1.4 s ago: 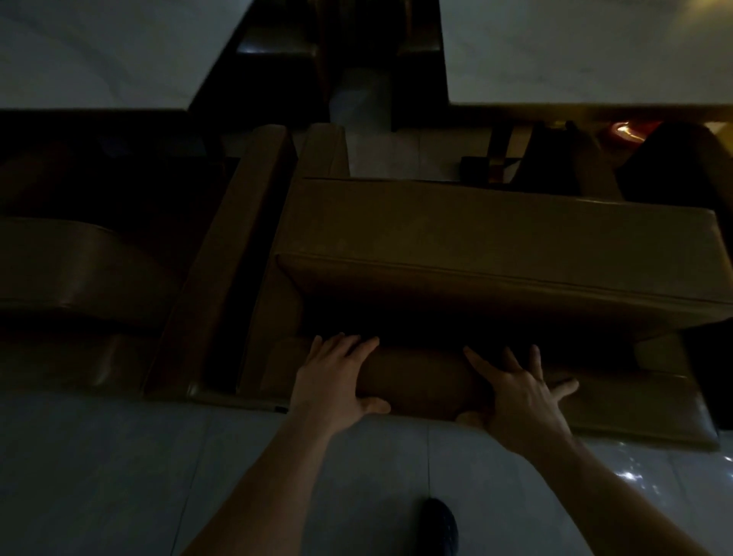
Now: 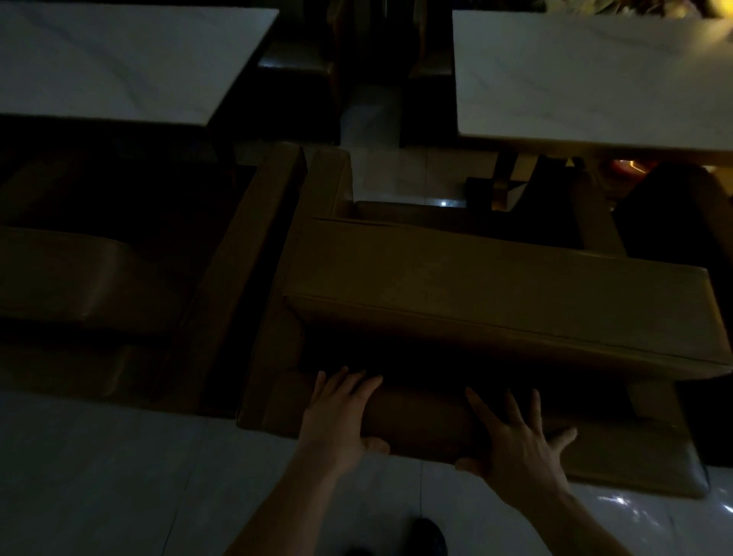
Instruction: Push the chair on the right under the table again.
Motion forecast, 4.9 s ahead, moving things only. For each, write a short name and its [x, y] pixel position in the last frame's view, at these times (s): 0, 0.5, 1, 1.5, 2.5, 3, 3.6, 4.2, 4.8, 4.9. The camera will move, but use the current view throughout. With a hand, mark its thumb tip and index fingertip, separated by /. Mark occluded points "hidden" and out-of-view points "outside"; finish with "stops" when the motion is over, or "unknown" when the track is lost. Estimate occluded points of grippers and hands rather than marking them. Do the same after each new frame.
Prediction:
brown leather armchair: [481, 307] outside stops
brown leather armchair: [681, 229] [681, 229] [681, 229] [681, 229] [681, 229] outside outside outside outside outside
left hand: [390, 442]/[381, 368] [420, 457]/[408, 377] outside unknown
right hand: [451, 457]/[471, 381] [511, 479]/[540, 402] outside unknown

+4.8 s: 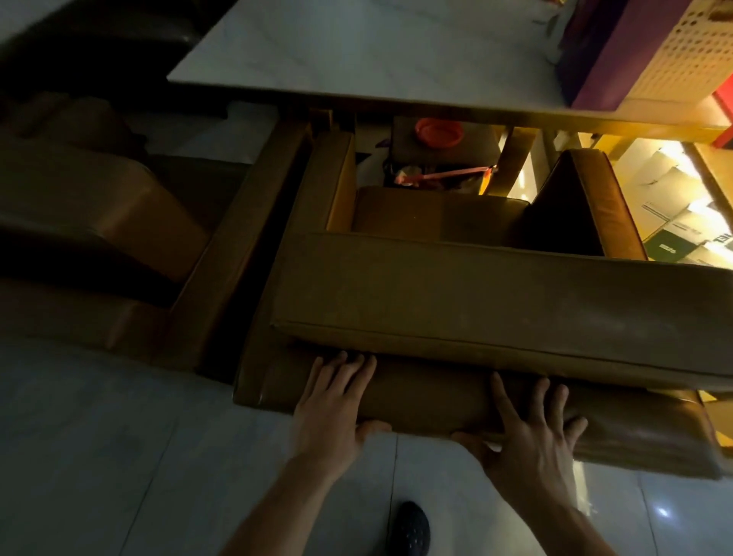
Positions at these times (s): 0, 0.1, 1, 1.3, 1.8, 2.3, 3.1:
brown leather armchair: [493, 312] [491, 296] [491, 305] [493, 302] [491, 299] [491, 290] [482, 286]
left hand: [394, 420]/[371, 353] [396, 399]/[373, 336] [387, 404]/[366, 340] [386, 402]/[367, 339] [386, 397]/[368, 334] stops
right hand: [454, 426]/[497, 377] [456, 409]/[495, 356] [454, 408]/[489, 387] [455, 405]/[490, 378] [457, 412]/[493, 360] stops

